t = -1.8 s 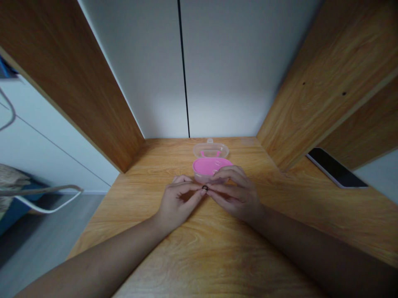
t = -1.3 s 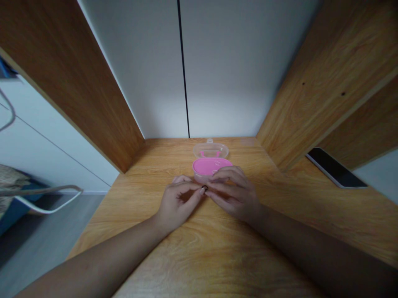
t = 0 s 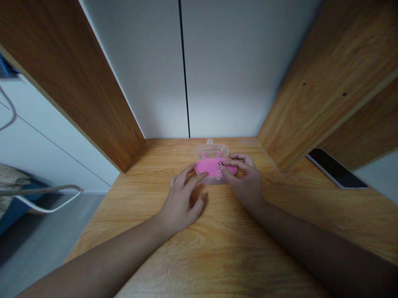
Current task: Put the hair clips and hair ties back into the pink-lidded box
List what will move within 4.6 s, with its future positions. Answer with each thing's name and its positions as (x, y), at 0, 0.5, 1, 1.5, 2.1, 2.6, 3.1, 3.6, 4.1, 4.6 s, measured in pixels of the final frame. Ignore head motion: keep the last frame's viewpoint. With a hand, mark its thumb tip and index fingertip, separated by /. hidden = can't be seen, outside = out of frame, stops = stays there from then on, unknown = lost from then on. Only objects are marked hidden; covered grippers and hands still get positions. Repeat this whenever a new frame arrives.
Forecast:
pink oval tray: (215, 167) (220, 170) (221, 170) (221, 170) (208, 172) stops
small black hair tie: (221, 164) (218, 166) (216, 169) (216, 169) (203, 170) stops
left hand: (202, 194)/(207, 174) (204, 198)/(212, 178) (204, 198)/(212, 178) (204, 198)/(212, 177) (198, 185)/(185, 161) stops
right hand: (222, 166)/(222, 163) (220, 169)/(221, 165) (223, 167)/(224, 160) (231, 160)/(237, 148) (207, 187)/(227, 146) (205, 187)/(227, 144) (207, 186)/(230, 146) (208, 185)/(231, 146) (210, 184)/(212, 164) (214, 183)/(212, 168)

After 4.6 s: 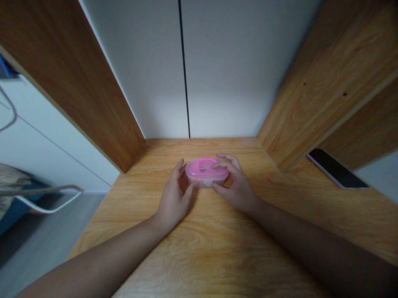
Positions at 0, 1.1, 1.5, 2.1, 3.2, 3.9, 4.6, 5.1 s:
clear plastic box with pink-handled lid: (208, 173) (207, 174) (207, 174) (207, 175) (206, 175) (207, 175) (209, 170) (226, 162)
pink oval tray: (208, 171) (207, 172) (207, 172) (207, 173) (207, 173) (207, 172) (209, 168) (226, 159)
small black hair tie: (203, 169) (202, 169) (202, 169) (202, 170) (202, 170) (202, 170) (205, 164) (222, 156)
left hand: (196, 183)/(185, 160) (201, 186)/(195, 163) (202, 186)/(195, 164) (202, 185)/(195, 165) (201, 185)/(194, 164) (184, 186)/(185, 161) stops
right hand: (214, 183)/(212, 168) (210, 187)/(212, 169) (209, 186)/(213, 169) (209, 185)/(210, 164) (209, 186)/(209, 163) (212, 214)/(192, 195) (207, 212)/(194, 175) (208, 190)/(210, 160)

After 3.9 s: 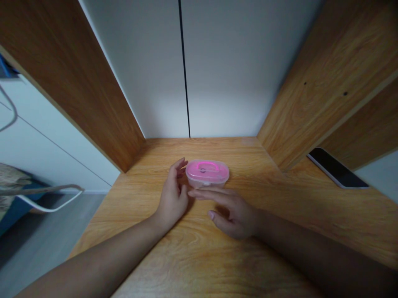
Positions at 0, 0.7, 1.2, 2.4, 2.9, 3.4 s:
clear plastic box with pink-handled lid: (208, 175) (210, 170) (226, 162) (271, 155) stops
pink oval tray: (208, 172) (210, 167) (226, 158) (273, 150) stops
small black hair tie: (203, 170) (205, 164) (222, 156) (268, 148) (270, 147) hidden
left hand: (184, 186)/(186, 161) (183, 184)/(184, 162) (184, 184)/(186, 164) (184, 185)/(187, 165) (187, 186)/(192, 166) (188, 183)/(197, 170)
right hand: (212, 214)/(192, 194) (207, 212)/(195, 175) (208, 190)/(210, 160) (233, 164)/(247, 146) (230, 166)/(244, 147) unknown

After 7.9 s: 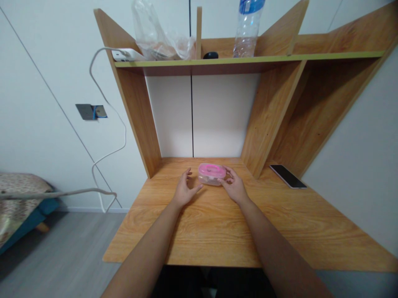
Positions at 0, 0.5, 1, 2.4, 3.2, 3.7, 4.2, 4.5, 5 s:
clear plastic box with pink-handled lid: (212, 174) (203, 181) stops
pink oval tray: (212, 171) (203, 178) stops
left hand: (201, 186)/(191, 169) (204, 190)/(193, 170) (205, 191)/(196, 174) (207, 192)/(198, 177) stops
right hand: (219, 179)/(222, 167) (212, 186)/(209, 172) (213, 186)/(210, 173) (205, 192)/(203, 178) (205, 192)/(198, 181) (205, 191)/(198, 182) (206, 192)/(198, 180) stops

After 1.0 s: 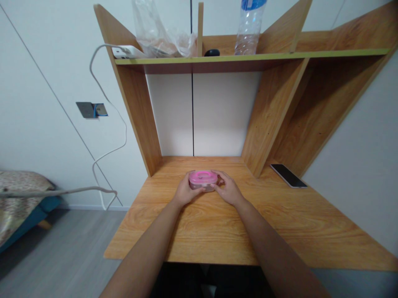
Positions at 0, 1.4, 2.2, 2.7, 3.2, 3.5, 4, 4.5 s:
right hand: (213, 185)/(211, 171) (206, 190)/(203, 176) (205, 190)/(199, 180) (206, 189)/(199, 181) (206, 190)/(198, 178) stops

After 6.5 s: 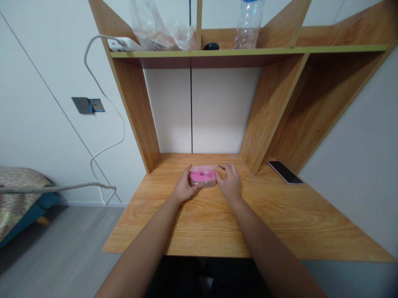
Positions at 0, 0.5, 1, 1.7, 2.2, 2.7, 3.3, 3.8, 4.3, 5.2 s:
pink oval tray: (203, 176) (203, 176) (204, 175) (204, 175) (205, 175) (205, 174) (204, 174) (206, 175) (206, 174) (188, 171)
small black hair tie: (201, 174) (202, 174) (202, 173) (202, 174) (202, 174) (203, 173) (202, 174) (204, 178) (204, 179) (185, 175)
left hand: (202, 186)/(192, 166) (203, 186)/(190, 163) (201, 186)/(194, 167) (202, 186)/(194, 167) (202, 186)/(195, 169) (202, 186)/(198, 171) (199, 179)/(198, 171) (194, 174)/(195, 175) (193, 172)/(195, 177) (176, 168)/(178, 175)
right hand: (217, 171)/(219, 166) (216, 173)/(219, 161) (207, 180)/(210, 166) (207, 180)/(209, 167) (206, 181)/(209, 167) (207, 181)/(209, 167) (213, 173)/(214, 164) (215, 171)/(216, 165) (216, 170)/(216, 167) (219, 171)/(223, 164)

